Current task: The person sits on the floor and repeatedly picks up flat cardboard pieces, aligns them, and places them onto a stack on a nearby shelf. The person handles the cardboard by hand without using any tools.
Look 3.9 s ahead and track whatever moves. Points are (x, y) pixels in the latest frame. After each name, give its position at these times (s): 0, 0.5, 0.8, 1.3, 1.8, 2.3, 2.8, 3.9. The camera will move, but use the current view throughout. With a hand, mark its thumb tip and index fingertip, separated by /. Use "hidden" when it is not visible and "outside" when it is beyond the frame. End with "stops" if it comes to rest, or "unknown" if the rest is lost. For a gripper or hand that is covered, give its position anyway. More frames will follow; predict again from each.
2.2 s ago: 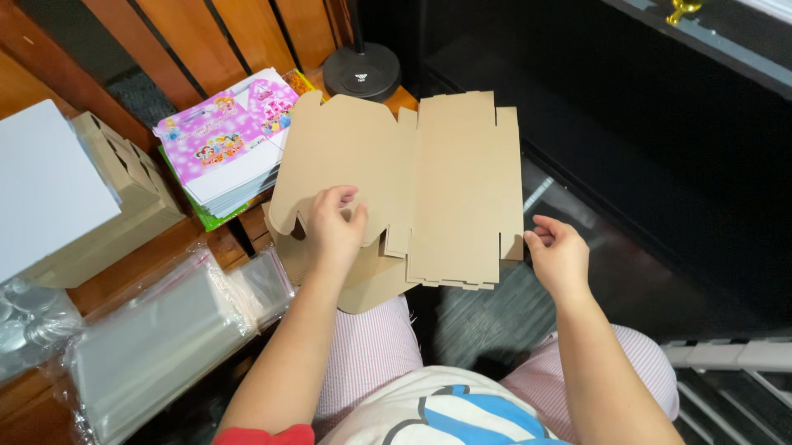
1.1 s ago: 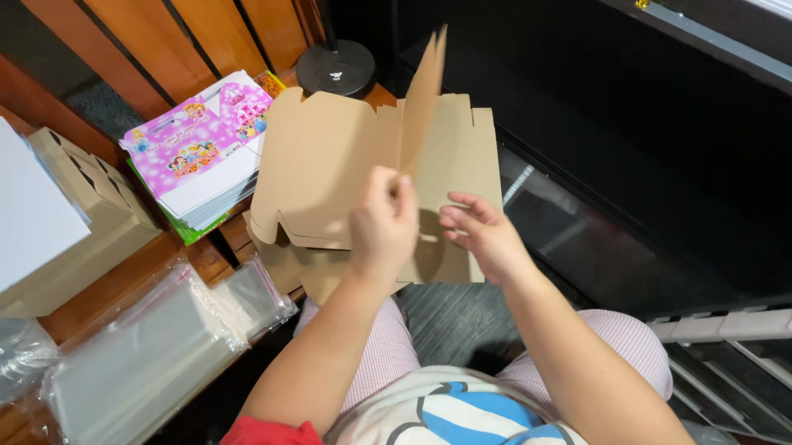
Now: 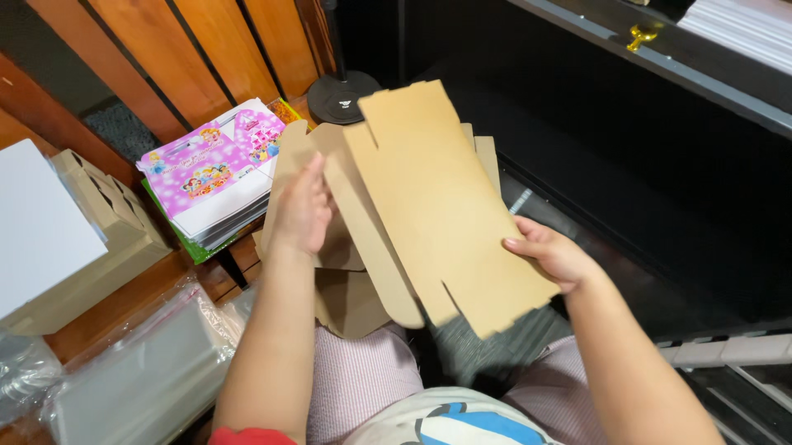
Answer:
flat brown cardboard box blank: (436, 210) (500, 253) (519, 223) (722, 172) outside outside outside outside
left hand: (319, 165)/(330, 164) (406, 225)/(405, 219) (398, 206)/(406, 188) (484, 179)/(487, 148) outside outside outside outside
right hand: (498, 247)/(487, 225) (581, 277)/(554, 257) (769, 268)/(645, 242) outside/(770, 330) outside outside outside outside

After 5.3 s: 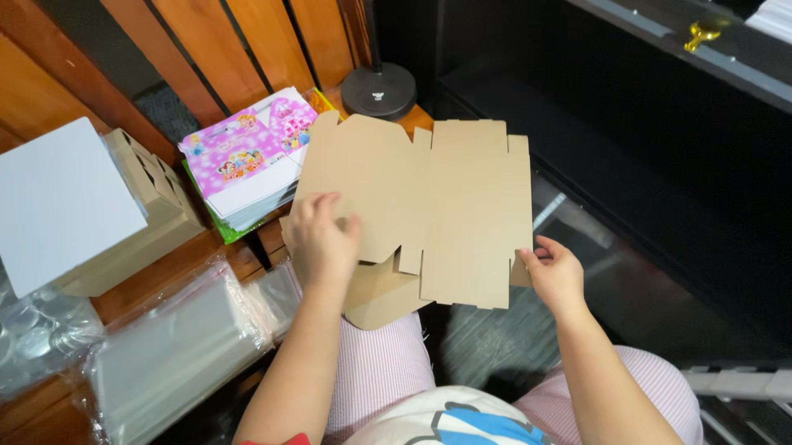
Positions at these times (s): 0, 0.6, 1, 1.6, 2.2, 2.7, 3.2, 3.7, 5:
flat brown cardboard box blank: (415, 204) (424, 197) (428, 196) (432, 195) (427, 186) (386, 194) (394, 195) (402, 182) outside
left hand: (355, 226)/(338, 205) (517, 268)/(510, 243) (528, 287)/(527, 252) (534, 263)/(528, 253) (408, 227)/(407, 231) (328, 241)/(332, 237) (332, 248)/(345, 239) (301, 245)/(302, 241) (783, 11)/(702, 52)
right hand: (526, 257)/(541, 247) (550, 253)/(548, 238) (550, 253)/(546, 231) (547, 256)/(546, 232) (540, 252)/(543, 238) (435, 224)/(449, 209) (440, 199)/(430, 204) (461, 189)/(468, 182) outside

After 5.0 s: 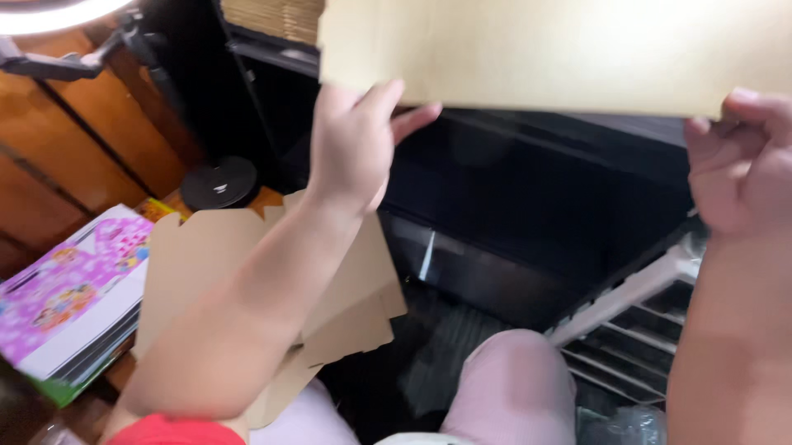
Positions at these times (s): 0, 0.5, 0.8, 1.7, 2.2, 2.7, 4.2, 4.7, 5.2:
flat brown cardboard box blank: (557, 43) outside (623, 14) (601, 36) (594, 35) (556, 51) stops
flat brown cardboard box blank: (328, 290) (328, 290) (328, 290) (328, 290) (328, 290) (328, 290) (280, 272) (278, 272) (239, 268)
left hand: (398, 95)/(358, 128) outside (492, 4)/outside (478, 36)/(463, 31) (479, 33)/(463, 32) (387, 102)/(385, 99) (374, 358)/(370, 328) (336, 322)/(334, 334) (236, 348)/(241, 346)
right hand: (734, 104)/(749, 63) (773, 51)/outside (756, 62)/(778, 29) (735, 90)/(737, 87) (730, 95)/(734, 95) (678, 72)/(682, 55) (412, 313)/(408, 305) (415, 294)/(414, 284) (321, 296)/(316, 296)

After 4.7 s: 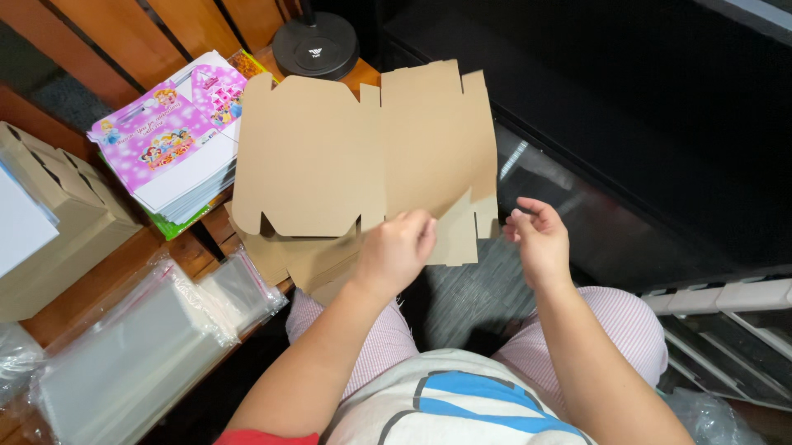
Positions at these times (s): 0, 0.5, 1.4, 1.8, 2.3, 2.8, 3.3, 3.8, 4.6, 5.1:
flat brown cardboard box blank: (377, 161) (336, 146) (398, 140) (426, 164) (432, 140) (588, 127) outside outside outside outside
left hand: (430, 230)/(425, 241) (324, 229)/(329, 227) (295, 146)/(266, 139) (337, 133)/(328, 121) (325, 131)/(306, 123) (386, 194)/(381, 195) outside outside outside outside
right hand: (516, 220)/(517, 209) (414, 197)/(407, 196) (475, 198)/(472, 179) (520, 213)/(510, 192) (587, 233)/(573, 225) (681, 298)/(695, 276) outside outside outside outside

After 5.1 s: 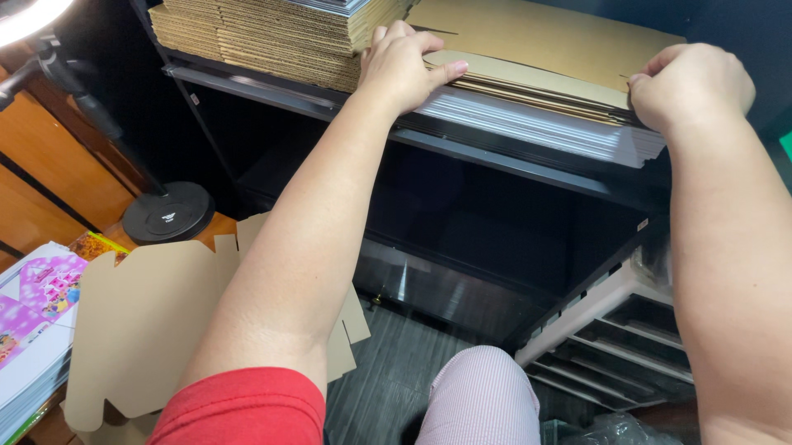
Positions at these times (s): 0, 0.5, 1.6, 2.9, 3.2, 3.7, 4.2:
flat brown cardboard box blank: (544, 49) (493, 66) stops
flat brown cardboard box blank: (155, 315) (155, 315) (211, 318) (173, 314) (140, 325) (166, 328) (195, 299)
left hand: (472, 71)/(447, 49) (414, 85)/(403, 66) (307, 407)/(305, 354) (230, 358)/(231, 347) (130, 404)/(133, 394) (132, 429)/(139, 419) (165, 408)/(163, 424)

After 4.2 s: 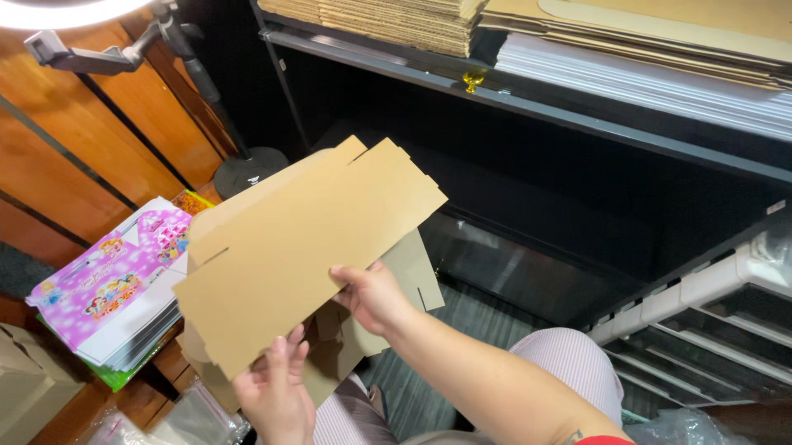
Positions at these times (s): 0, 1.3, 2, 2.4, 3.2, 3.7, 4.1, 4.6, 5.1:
flat brown cardboard box blank: (309, 253) outside outside outside outside (708, 30) hidden hidden hidden
flat brown cardboard box blank: (402, 272) (402, 272) (402, 272) (402, 272) (402, 272) (402, 272) (402, 272) (316, 268) (315, 263)
left hand: (278, 350)/(275, 364) outside outside (538, 3)/outside (526, 8)/outside (417, 134)/(410, 118) (311, 286)/(298, 273) (396, 318)/(392, 299) (429, 279)/(391, 277)
right hand: (333, 275)/(335, 265) outside outside outside outside (684, 94)/(682, 90) (444, 256)/(446, 244) (441, 285)/(441, 273) (415, 277)/(409, 249)

